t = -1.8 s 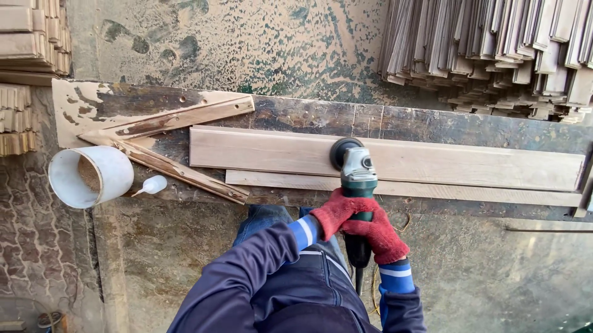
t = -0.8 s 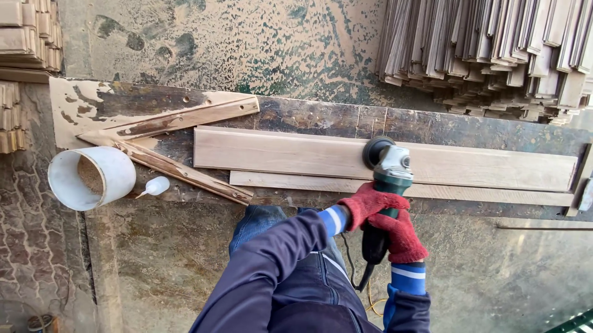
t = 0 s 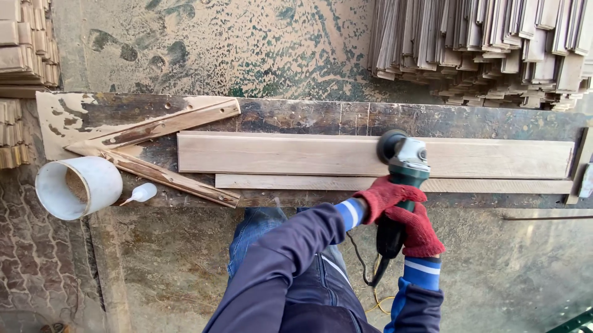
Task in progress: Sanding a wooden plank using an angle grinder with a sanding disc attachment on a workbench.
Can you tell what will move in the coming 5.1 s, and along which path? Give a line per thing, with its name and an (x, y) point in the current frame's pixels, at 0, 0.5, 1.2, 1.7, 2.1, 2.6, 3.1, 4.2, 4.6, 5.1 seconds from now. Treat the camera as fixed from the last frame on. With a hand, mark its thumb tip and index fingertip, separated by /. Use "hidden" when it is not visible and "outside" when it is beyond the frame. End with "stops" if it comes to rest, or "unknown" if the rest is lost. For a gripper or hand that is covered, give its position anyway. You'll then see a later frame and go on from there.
teal angle grinder with sanding disc: (405, 180) (317, 195) (376, 192) (322, 193) (310, 189) (330, 189) (341, 189) (302, 188) (412, 184) (346, 187)
left hand: (420, 195)/(413, 185) (341, 205)/(335, 194) (389, 207)/(383, 196) (348, 204)/(341, 192) (328, 197)/(321, 186) (348, 201)/(341, 189) (357, 203)/(349, 188) (328, 196)/(318, 186) (429, 197)/(418, 183) (360, 192)/(348, 180)
right hand: (382, 212)/(392, 203) (305, 236)/(309, 215) (353, 229)/(362, 211) (309, 239)/(312, 216) (296, 233)/(297, 215) (311, 232)/(314, 215) (322, 227)/(326, 212) (291, 227)/(296, 206) (392, 214)/(403, 200) (331, 224)/(337, 203)

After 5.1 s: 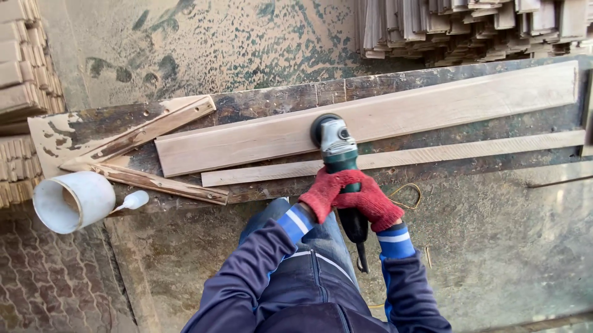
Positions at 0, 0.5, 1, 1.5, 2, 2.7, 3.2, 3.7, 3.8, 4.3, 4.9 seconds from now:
teal angle grinder with sanding disc: (341, 167) (412, 156) (408, 157) (316, 170) (390, 158) (412, 163) (320, 183) (368, 174) (386, 167) (293, 180) (384, 166)
wide light wooden plank: (372, 119) (356, 120) (355, 127) (356, 121) (357, 123) (360, 122) (359, 123) (344, 121) (340, 122) (350, 122) (343, 128)
left hand: (357, 171)/(346, 162) (311, 111)/(303, 101) (275, 118)/(271, 105) (264, 122)/(262, 110) (264, 121)/(264, 108) (264, 121)/(264, 108) (259, 120)/(264, 109) (257, 119)/(261, 107) (258, 119)/(260, 107) (253, 119)/(260, 104) (224, 133)/(215, 114)
right hand: (328, 205)/(332, 184) (390, 181)/(397, 169) (388, 186)/(397, 168) (297, 202)/(310, 176) (364, 180)/(379, 167) (386, 183)/(396, 172) (300, 215)/(314, 186) (343, 197)/(357, 178) (361, 188)/(372, 174) (273, 210)/(290, 182) (364, 187)/(374, 173)

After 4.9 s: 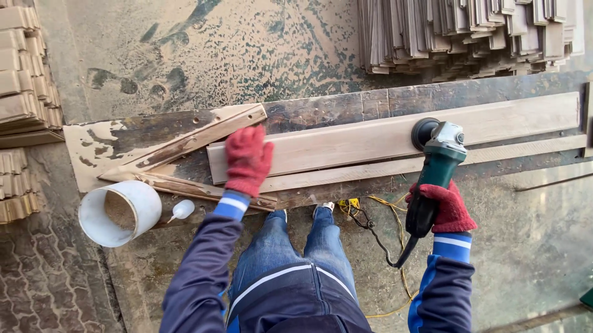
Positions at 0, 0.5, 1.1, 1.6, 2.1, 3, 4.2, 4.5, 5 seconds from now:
teal angle grinder with sanding disc: (437, 171) (320, 186) (406, 165) (314, 185) (395, 175) (442, 159) (548, 216) (550, 268) (553, 293)
wide light wooden plank: (397, 136) (398, 127) (398, 128) (400, 126) (396, 130) (401, 127) (382, 135) (386, 130) (461, 99)
left hand: (271, 145)/(264, 126) (250, 146)/(245, 128) (253, 147)/(247, 129) (250, 145)/(246, 128) (250, 145)/(247, 129) (250, 142)/(249, 126) (294, 121)/(288, 103) (416, 150)/(428, 101) (481, 117)/(476, 109)
right hand: (419, 192)/(426, 178) (308, 217)/(317, 185) (384, 189)/(395, 171) (299, 217)/(308, 187) (375, 199)/(382, 184) (421, 179)/(426, 166) (526, 223)/(527, 214) (533, 278)/(530, 257) (534, 299)/(527, 282)

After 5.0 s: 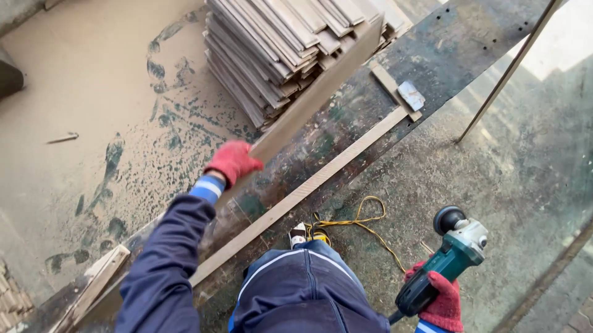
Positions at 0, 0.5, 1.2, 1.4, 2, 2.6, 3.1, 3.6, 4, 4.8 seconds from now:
teal angle grinder with sanding disc: (448, 260) (424, 233) (407, 226) (402, 215) (386, 221) (389, 234) (282, 240) (194, 303) (208, 287) (161, 332)
wide light wooden plank: (259, 154) (140, 85) (214, 208) (236, 200) (217, 212) (233, 204) (242, 213) stops
left hand: (260, 169)/(257, 163) (145, 70)/(121, 80) (218, 203)/(227, 205) (253, 211)/(233, 203) (222, 228)/(196, 218) (221, 218)/(203, 203) (269, 278)/(287, 239) (197, 297)/(206, 284) (218, 284)/(219, 272) (168, 316)/(174, 310)
right hand: (433, 279)/(429, 260) (412, 254)/(410, 230) (398, 251)/(394, 226) (397, 240)/(391, 217) (381, 248)/(373, 223) (382, 259)/(376, 242) (293, 265)/(288, 241) outside/(212, 324) outside/(224, 316) outside

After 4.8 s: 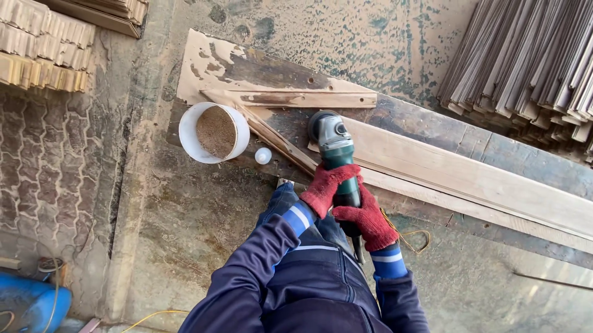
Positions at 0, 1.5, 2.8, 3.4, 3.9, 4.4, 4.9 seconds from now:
teal angle grinder with sanding disc: (339, 166) (336, 171) (402, 185) (402, 183) (341, 173) (371, 187) (442, 193)
left hand: (368, 169)/(355, 164) (352, 170)/(356, 165) (419, 193)/(411, 182) (420, 194)/(410, 185) (369, 177)/(357, 171) (390, 189)/(384, 184) (462, 204)/(450, 190)
right hand: (332, 213)/(342, 193) (328, 220)/(339, 203) (376, 221)/(388, 215) (374, 222)/(386, 213) (333, 219)/(346, 202) (349, 230)/(363, 218) (411, 223)/(420, 218)

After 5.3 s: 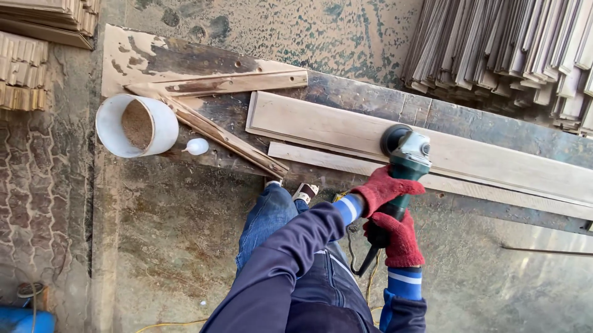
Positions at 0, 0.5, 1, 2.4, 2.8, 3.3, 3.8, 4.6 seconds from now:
teal angle grinder with sanding disc: (402, 179) (340, 172) (418, 187) (373, 181) (439, 188) (354, 183) (304, 173) (407, 196)
left hand: (424, 190)/(412, 177) (364, 172)/(351, 164) (440, 193)/(424, 182) (392, 179)/(380, 175) (466, 196)/(448, 181) (374, 186)/(363, 176) (327, 167)/(317, 168) (425, 207)/(418, 195)
right hand: (373, 218)/(384, 211) (327, 215)/(339, 200) (396, 226)/(406, 217) (362, 227)/(373, 211) (417, 227)/(426, 222) (342, 231)/(352, 218) (300, 226)/(310, 206) (396, 237)/(395, 227)

